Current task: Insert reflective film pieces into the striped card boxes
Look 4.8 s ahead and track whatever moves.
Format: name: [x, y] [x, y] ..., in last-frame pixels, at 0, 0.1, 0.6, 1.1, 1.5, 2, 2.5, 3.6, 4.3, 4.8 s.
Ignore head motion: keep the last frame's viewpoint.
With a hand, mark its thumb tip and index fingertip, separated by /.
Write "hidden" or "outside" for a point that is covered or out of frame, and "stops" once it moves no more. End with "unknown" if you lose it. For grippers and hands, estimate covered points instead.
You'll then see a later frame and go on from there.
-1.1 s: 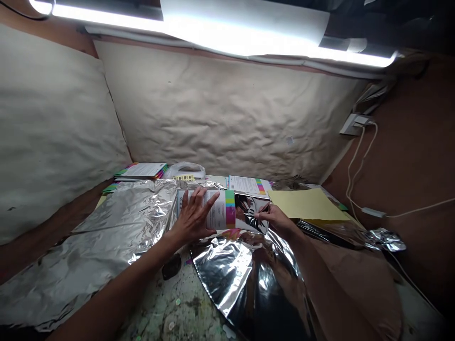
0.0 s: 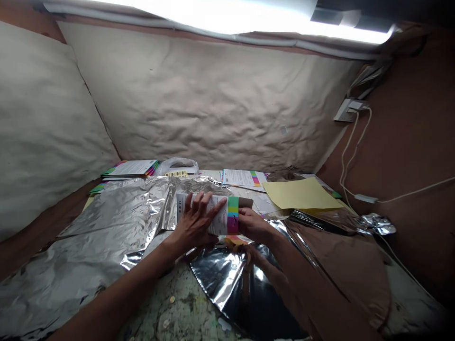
white card box with colorful stripes: [208, 214] [208, 214] [215, 234] [212, 257] [212, 263] [210, 273] [208, 288] [226, 293] [231, 302] [221, 308]
left hand: [216, 235]/[224, 200] [217, 234]/[223, 199] [231, 251]/[220, 213] [220, 226]/[218, 209] [220, 228]/[220, 222] [217, 227]/[215, 220] [204, 236]/[211, 234] [206, 248]/[217, 230] [211, 267]/[218, 248] [209, 266]/[213, 243]
right hand: [227, 215]/[221, 217] [231, 209]/[223, 214] [228, 222]/[228, 216] [228, 219]/[227, 215] [225, 222]/[223, 216] [227, 226]/[223, 215] [224, 236]/[220, 239] [224, 265]/[222, 247] [221, 255]/[223, 247] [231, 260]/[232, 248]

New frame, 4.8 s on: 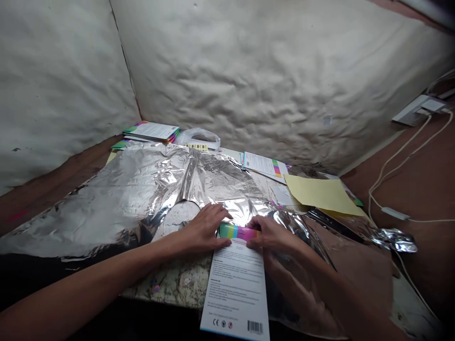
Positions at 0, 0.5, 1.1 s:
white card box with colorful stripes: [237, 279] [214, 259] [213, 249]
left hand: [229, 241]/[234, 221] [225, 218]/[222, 215] [224, 211]/[220, 205]
right hand: [249, 241]/[250, 230] [230, 216]/[227, 216] [233, 200]/[226, 197]

